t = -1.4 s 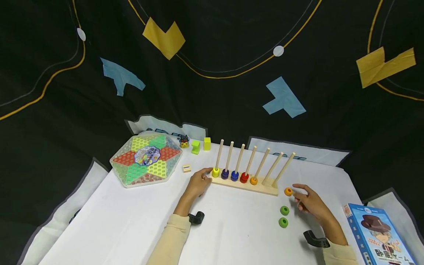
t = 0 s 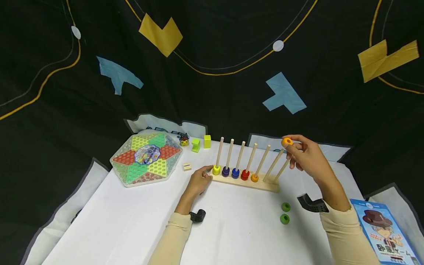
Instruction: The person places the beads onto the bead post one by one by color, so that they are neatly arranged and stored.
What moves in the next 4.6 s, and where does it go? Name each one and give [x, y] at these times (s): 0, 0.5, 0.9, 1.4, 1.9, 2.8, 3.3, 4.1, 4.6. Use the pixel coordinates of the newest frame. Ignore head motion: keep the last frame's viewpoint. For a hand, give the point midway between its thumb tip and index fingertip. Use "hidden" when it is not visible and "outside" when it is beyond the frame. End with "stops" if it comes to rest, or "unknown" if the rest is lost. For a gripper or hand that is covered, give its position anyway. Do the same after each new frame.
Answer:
orange wooden bead: [287, 142] [270, 143] [256, 176] stops
green wooden bead: [286, 207] [286, 207] [286, 207] [286, 207] [286, 207] [287, 193] [291, 153] [264, 181] [264, 181]
right hand: [278, 142] [261, 144] [262, 144] [280, 181] [281, 203] [277, 191] [280, 153] [278, 152] [278, 201]

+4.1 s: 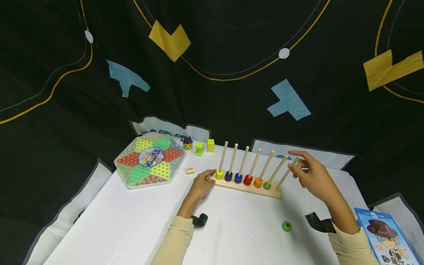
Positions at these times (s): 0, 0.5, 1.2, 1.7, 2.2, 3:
green wooden bead: [286, 226] [286, 226] [291, 207] [296, 158] [288, 155] [270, 184]
right hand: [282, 158] [281, 207] [281, 204] [285, 157] [277, 154] [290, 159]

